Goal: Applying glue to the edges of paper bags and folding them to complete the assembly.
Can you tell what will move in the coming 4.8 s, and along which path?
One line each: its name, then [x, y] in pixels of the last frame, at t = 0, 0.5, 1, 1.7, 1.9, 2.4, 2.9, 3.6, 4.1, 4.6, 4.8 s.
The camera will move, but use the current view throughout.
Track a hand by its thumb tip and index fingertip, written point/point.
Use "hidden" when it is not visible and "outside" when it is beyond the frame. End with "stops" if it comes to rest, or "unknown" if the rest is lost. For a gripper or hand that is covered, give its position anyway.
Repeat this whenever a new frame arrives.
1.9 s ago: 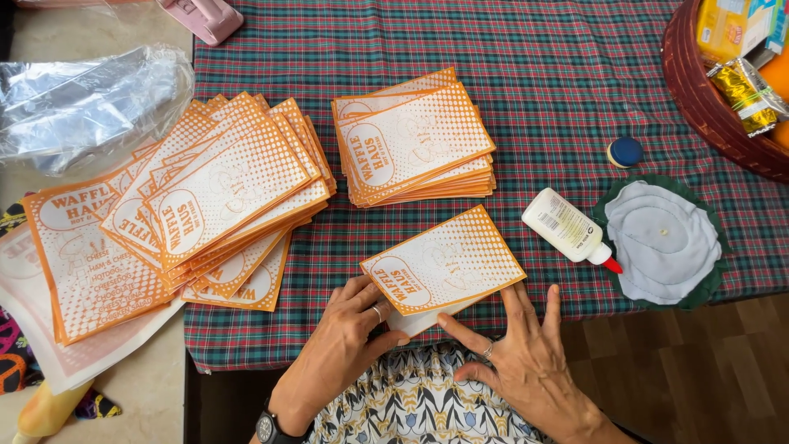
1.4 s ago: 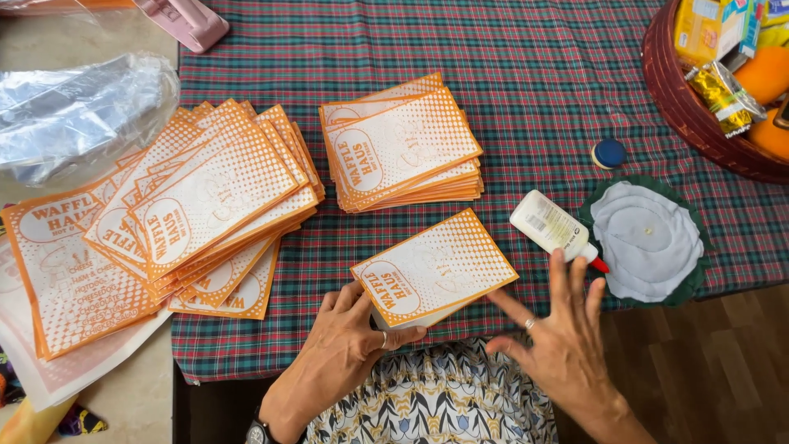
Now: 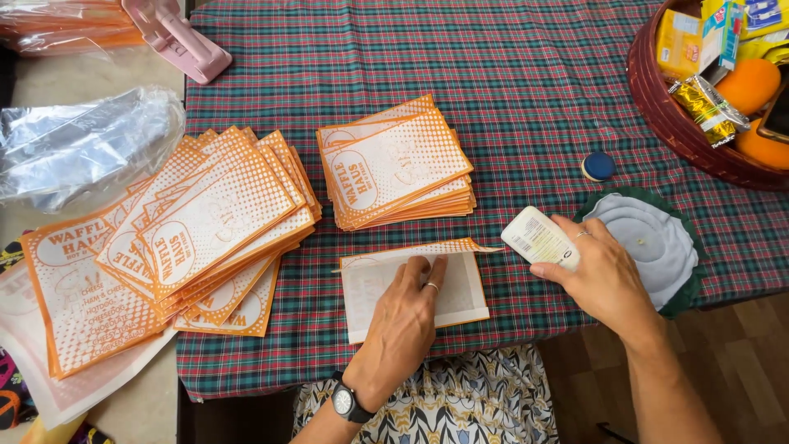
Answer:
white glue bottle with red tip: [545, 243] [535, 258] [524, 227] [528, 244] [542, 291] [548, 299] [429, 326] [542, 253] stops
orange and white Waffle Haus paper bag: [414, 289] [412, 289] [411, 273] [411, 282] [412, 284] [412, 278] [412, 266] [414, 283] stops
left hand: [404, 302]/[439, 255] [462, 302]/[440, 251] [469, 332]/[439, 254] [467, 340]/[439, 248] [469, 343]/[439, 249] [458, 314]/[439, 253] [423, 273]/[438, 268] [439, 372]/[442, 369] [366, 343]/[389, 322] [363, 338]/[383, 312] [374, 337]/[382, 323]
right hand: [537, 268]/[556, 216] [526, 274]/[551, 253] [513, 239]/[535, 224] [518, 257]/[537, 242] [534, 304]/[551, 289] [538, 317]/[556, 293] [420, 347]/[427, 315] [539, 246]/[538, 254] [470, 324]/[465, 309] [469, 323]/[458, 308] [467, 320]/[458, 307]

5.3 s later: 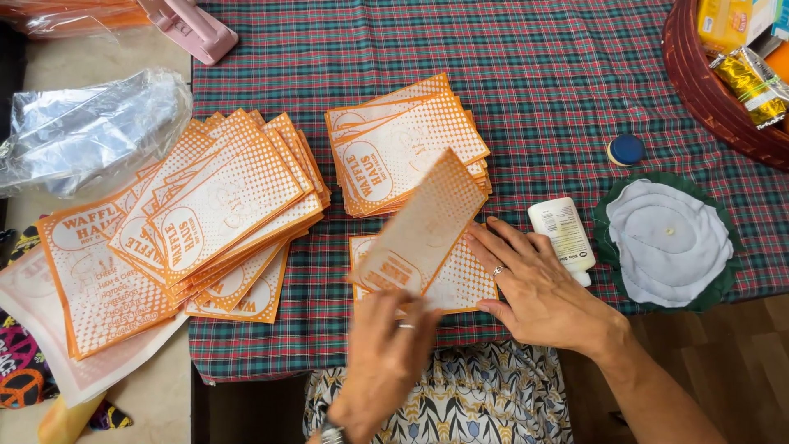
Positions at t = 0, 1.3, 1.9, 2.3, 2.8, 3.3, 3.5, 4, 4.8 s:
orange and white Waffle Haus paper bag: [439, 274] [442, 273] [438, 276] [433, 289] [513, 280] [189, 155] [223, 185] [236, 188] [236, 188]
orange and white Waffle Haus paper bag: [420, 228] [377, 229] [365, 234] [413, 216] [393, 241] [370, 251] [373, 252] [367, 248] [403, 268]
left hand: [440, 312]/[427, 304] [406, 308]/[375, 253] [329, 315]/[351, 256] [400, 296]/[382, 248] [394, 293]/[388, 254] [401, 294]/[395, 271] [379, 294]/[393, 266] [356, 282]/[384, 259] [375, 311]/[396, 292]
right hand: [482, 307]/[467, 237] [486, 304]/[478, 231] [490, 307]/[480, 233] [462, 363]/[464, 266] [655, 270]/[603, 244] [282, 175]/[246, 163] [306, 196]/[265, 174] [560, 229]/[583, 188] [443, 351]/[424, 311]

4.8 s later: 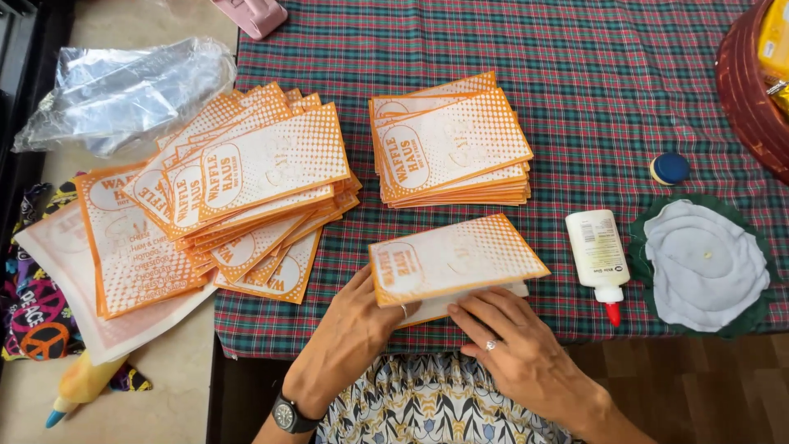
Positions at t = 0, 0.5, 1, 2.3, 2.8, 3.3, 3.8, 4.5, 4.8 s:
left hand: [402, 303]/[427, 286] [403, 301]/[410, 304] [414, 311]/[410, 314] [420, 330]/[423, 307] [404, 322]/[443, 318] [406, 321]/[444, 321] [400, 324]/[445, 321] [414, 325]/[440, 307] [414, 327]/[432, 305]
right hand: [463, 350]/[449, 309] [428, 360]/[417, 322] [430, 359]/[418, 326] [463, 380]/[454, 323] [483, 367]/[491, 308] [490, 369]/[479, 316] [479, 374]/[466, 317] [527, 348]/[559, 295] [479, 359]/[472, 328]

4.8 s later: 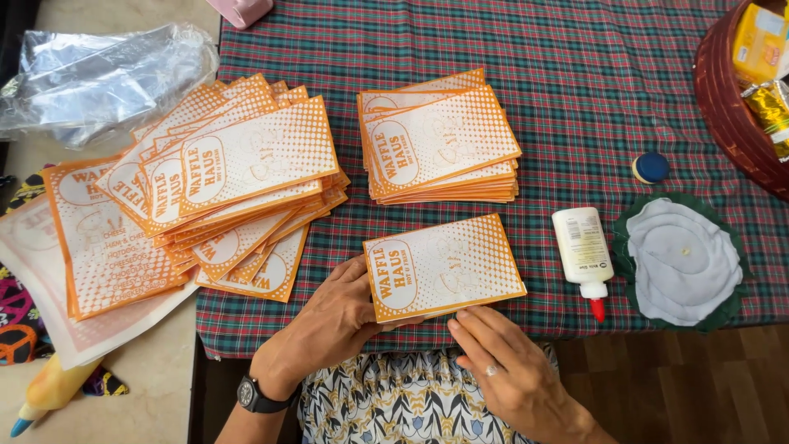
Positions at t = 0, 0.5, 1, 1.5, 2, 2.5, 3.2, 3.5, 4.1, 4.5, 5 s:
orange and white Waffle Haus paper bag: [444, 268] [440, 269] [442, 270] [443, 272] [434, 264] [442, 260] [435, 254] [435, 262] [421, 266] [419, 262] [418, 232]
left hand: [395, 323]/[413, 301] [390, 321]/[429, 314] [393, 317]/[428, 308] [389, 321]/[432, 314] [394, 319]/[388, 258] [403, 314]/[402, 247] [422, 276]/[411, 279] [414, 285]/[440, 256] [439, 286]/[444, 265] [448, 270]/[426, 271] [463, 284]/[445, 228]
right hand: [459, 354]/[453, 324] [473, 348]/[468, 304] [489, 350]/[497, 295] [495, 345]/[484, 299] [512, 323]/[541, 271] [433, 351]/[421, 316] [393, 376]/[417, 313] [488, 327]/[481, 327] [511, 314]/[523, 296] [582, 252]/[613, 226] [604, 252]/[614, 222]

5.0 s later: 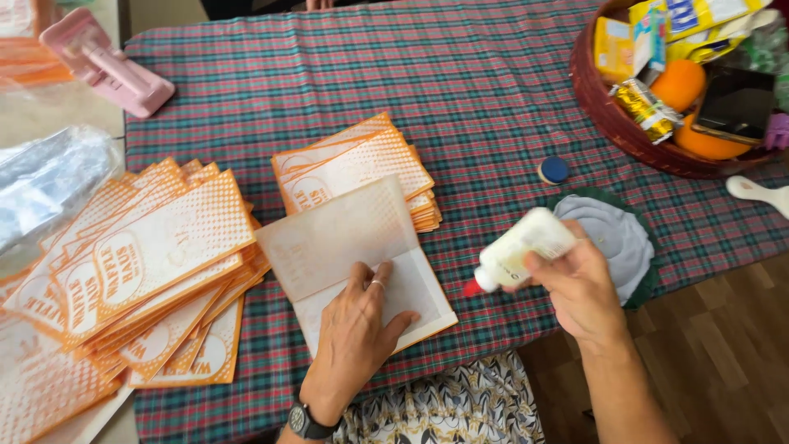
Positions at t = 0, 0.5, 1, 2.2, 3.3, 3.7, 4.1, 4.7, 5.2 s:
white glue bottle with red tip: [523, 250] [497, 267] [474, 240] [518, 298] [506, 242] [499, 245] stops
orange and white Waffle Haus paper bag: [360, 274] [357, 274] [357, 274] [365, 295] [364, 271] [359, 277] [358, 276] [379, 316] [372, 309]
left hand: [413, 315]/[386, 264] [420, 324]/[386, 263] [428, 341]/[385, 264] [419, 330]/[386, 262] [374, 321]/[390, 317] [388, 315]/[394, 308] [384, 316]/[392, 307] [422, 398]/[417, 397] [358, 376]/[366, 356]
right hand: [527, 257]/[532, 227] [504, 281]/[515, 248] [474, 252]/[487, 226] [523, 313]/[535, 281] [508, 227]/[527, 208] [496, 227]/[493, 189] [429, 259]/[418, 212] [466, 267]/[438, 263] [441, 335]/[432, 319]

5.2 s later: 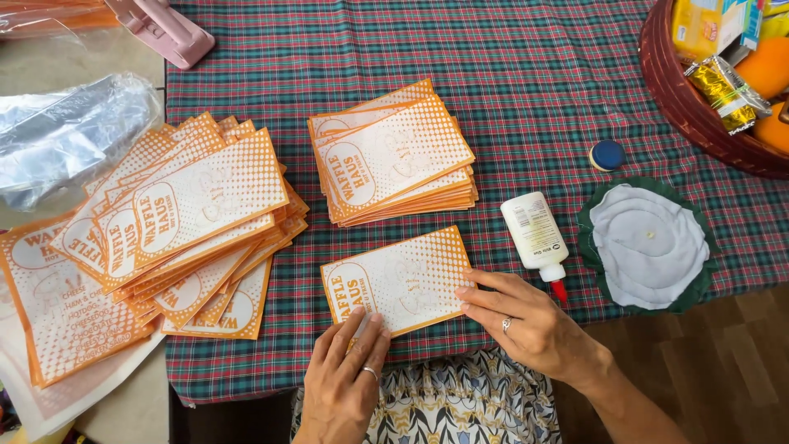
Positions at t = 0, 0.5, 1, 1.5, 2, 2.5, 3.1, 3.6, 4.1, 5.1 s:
orange and white Waffle Haus paper bag: [399, 284] [397, 285] [397, 285] [401, 287] [408, 286] [400, 290] [408, 292] [405, 296] [343, 270] [215, 215]
orange and white Waffle Haus paper bag: [397, 152] [397, 152] [397, 152] [397, 152] [397, 152] [397, 152] [397, 152] [397, 152] [424, 185] [438, 270]
left hand: [379, 348]/[389, 330] [380, 351]/[387, 329] [372, 349]/[375, 334] [384, 356]/[374, 341] [416, 287]/[419, 244] [395, 320]/[333, 260] [366, 356]/[335, 260] [450, 372]/[428, 280] unknown
right hand: [468, 317]/[461, 300] [471, 318]/[463, 305] [470, 315]/[463, 306] [463, 311]/[444, 236] [472, 306]/[448, 236] [461, 315]/[448, 230] [480, 312]/[458, 229] [474, 283]/[450, 224] [456, 221]/[442, 206] [493, 285]/[495, 247]

